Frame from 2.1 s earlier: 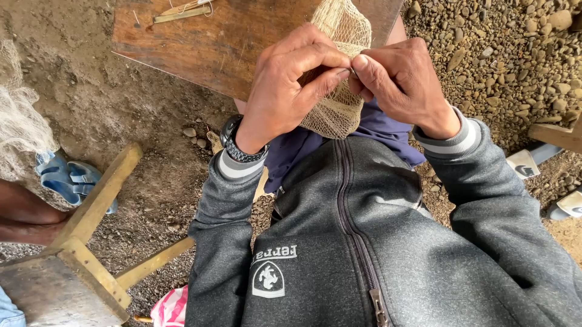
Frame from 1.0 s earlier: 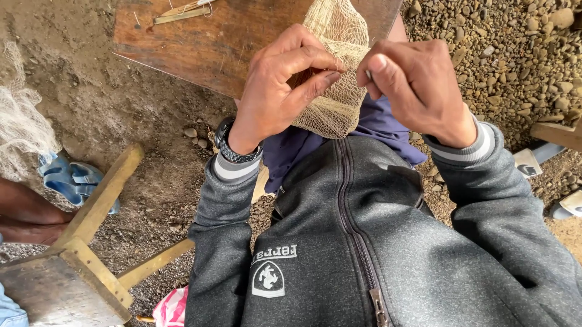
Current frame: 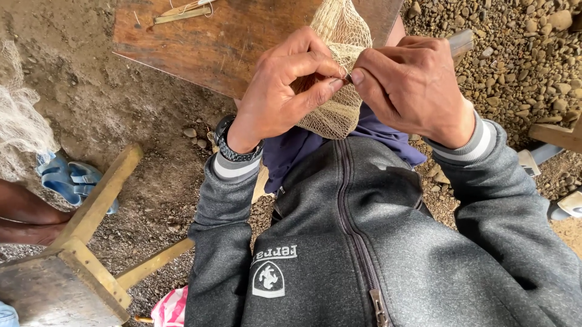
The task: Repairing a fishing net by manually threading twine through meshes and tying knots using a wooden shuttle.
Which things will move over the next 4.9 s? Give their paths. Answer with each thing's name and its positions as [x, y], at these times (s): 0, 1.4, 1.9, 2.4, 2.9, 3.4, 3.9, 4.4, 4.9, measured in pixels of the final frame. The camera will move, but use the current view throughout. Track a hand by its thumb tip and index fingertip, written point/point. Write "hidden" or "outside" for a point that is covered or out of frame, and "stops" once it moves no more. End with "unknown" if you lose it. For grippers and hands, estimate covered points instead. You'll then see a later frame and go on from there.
beige fishing net: [341, 91] [340, 95] [340, 90] [344, 88] [340, 95] [339, 99] [343, 81] [342, 76] [338, 73]
small metal knife: [409, 59] hidden hidden [381, 89] [394, 66] [386, 70] [379, 75] [371, 80] [405, 62]
right hand: [360, 66]/[371, 81] [349, 74]/[358, 102] [351, 71]/[364, 106] [362, 54]/[363, 98] [350, 70]/[366, 93] [344, 72]/[363, 98] [356, 75]/[366, 107] [364, 56]/[354, 91] [356, 76]/[366, 87]

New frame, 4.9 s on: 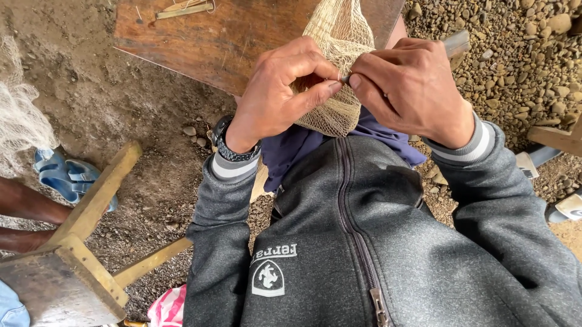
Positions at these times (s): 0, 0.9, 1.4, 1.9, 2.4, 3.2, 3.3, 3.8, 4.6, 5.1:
small metal knife: [407, 61] [401, 60] [398, 60] hidden hidden hidden hidden [366, 83] [395, 64] [395, 66]
right hand: [358, 74]/[368, 85] [345, 71]/[365, 85] [345, 72]/[368, 87] [346, 73]/[363, 98] [343, 76]/[353, 103] [351, 72]/[357, 101] [355, 73]/[358, 101] [371, 76]/[354, 92] [353, 76]/[358, 86] [353, 75]/[363, 89]

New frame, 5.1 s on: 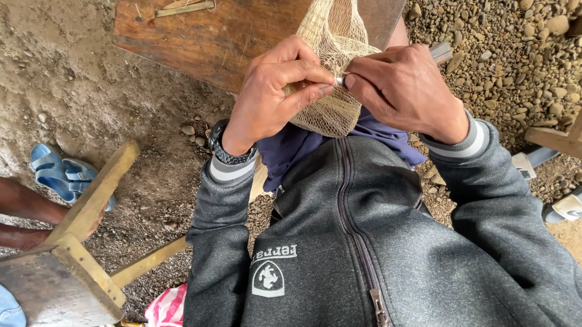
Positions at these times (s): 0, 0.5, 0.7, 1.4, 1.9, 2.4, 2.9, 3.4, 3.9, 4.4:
small metal knife: [396, 66] [390, 68] [387, 68] [386, 66] [383, 67] hidden hidden hidden [345, 94] [357, 86]
left hand: [333, 92]/[334, 85] [332, 93]/[332, 88] [332, 91]/[331, 88] [335, 90]/[333, 84] [335, 90]/[332, 85] [336, 92]/[333, 87] [336, 92]/[333, 87] [332, 90]/[333, 83] [331, 85]/[330, 74] [340, 86]/[340, 79]
right hand: [354, 75]/[364, 89] [350, 78]/[362, 92] [349, 79]/[363, 93] [341, 72]/[368, 94] [339, 77]/[362, 92] [339, 77]/[358, 99] [339, 77]/[348, 100] [345, 83]/[348, 108] [342, 83]/[345, 106] [363, 85]/[351, 99]

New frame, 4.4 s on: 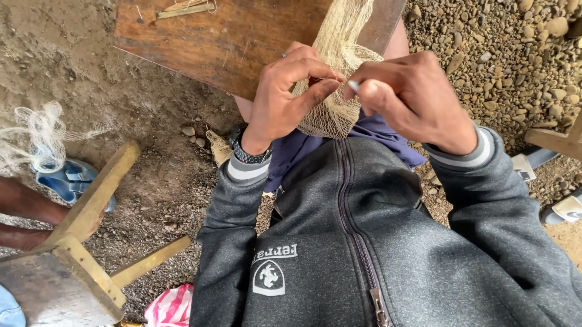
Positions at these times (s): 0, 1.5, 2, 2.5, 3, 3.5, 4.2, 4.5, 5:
beige fishing net: [338, 69] [325, 74] [333, 75] [331, 73] [330, 67] [327, 68] [327, 67] stops
small metal knife: [356, 87] [377, 69] [402, 70] [398, 66] [390, 65] [389, 64] [382, 66] [377, 68] hidden
left hand: [339, 88]/[339, 81] [289, 46]/[299, 39] [298, 67]/[314, 50] [310, 70]/[311, 58] [319, 76]/[325, 70] [321, 87]/[323, 83] [329, 91]/[326, 90] [329, 91]/[329, 90] [332, 93]/[331, 92]
right hand: [363, 87]/[350, 101] [350, 73]/[361, 71] [371, 77]/[381, 75] [407, 49]/[369, 50] [346, 77]/[351, 81] [342, 75]/[349, 80] [330, 84]/[352, 91] [337, 78]/[347, 92] [338, 77]/[349, 99]

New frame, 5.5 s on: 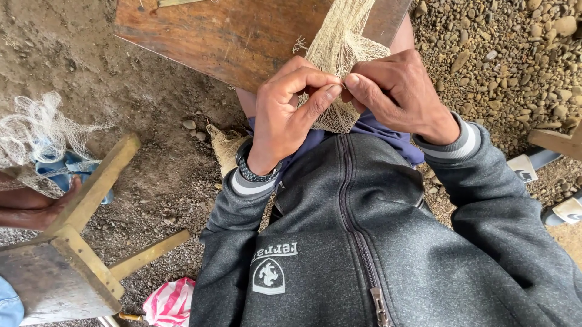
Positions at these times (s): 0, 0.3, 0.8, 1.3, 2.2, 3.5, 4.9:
small metal knife: hidden hidden hidden [405, 35] [395, 83] [411, 58] hidden
left hand: [339, 92]/[339, 87] [340, 93]/[339, 90] [343, 94]/[338, 69] [323, 75]/[325, 62] [306, 57]/[329, 60] [339, 83]/[341, 75] [343, 86]/[342, 78]
right hand: [346, 77]/[359, 108] [346, 81]/[363, 110] [352, 66]/[355, 92] [373, 45]/[369, 32] [366, 83]/[375, 81] [360, 66]/[366, 74] [350, 68]/[366, 94]

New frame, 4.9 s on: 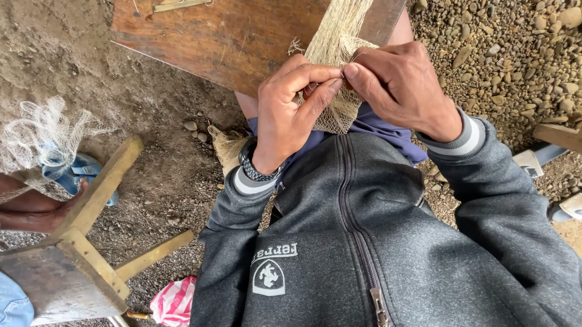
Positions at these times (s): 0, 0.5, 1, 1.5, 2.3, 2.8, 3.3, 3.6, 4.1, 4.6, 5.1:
beige fishing net: [338, 58] [337, 59] [339, 68] [342, 70] [347, 71] [346, 72] [344, 67] [343, 68] [337, 70] [335, 74] [338, 79]
small metal knife: hidden hidden hidden [387, 85] [390, 103] [387, 100] [385, 86] [394, 77] [410, 46] [408, 40] [404, 41]
left hand: [340, 85]/[339, 77] [342, 85]/[341, 77] [329, 69]/[332, 64] [325, 58]/[332, 51] [330, 47]/[341, 43] [334, 62]/[338, 54] [335, 78]/[336, 50] [335, 75]/[336, 49] [334, 69]/[334, 54] [336, 70]/[336, 59] [339, 76]/[342, 65]
right hand: [348, 67]/[365, 92] [346, 68]/[368, 100] [372, 46]/[361, 82] [359, 75]/[371, 73] [362, 91]/[371, 91] [360, 89]/[369, 86] [349, 92]/[372, 74] [399, 64]/[374, 64] [358, 54]/[363, 63] [355, 49]/[363, 61] [352, 50]/[373, 74]

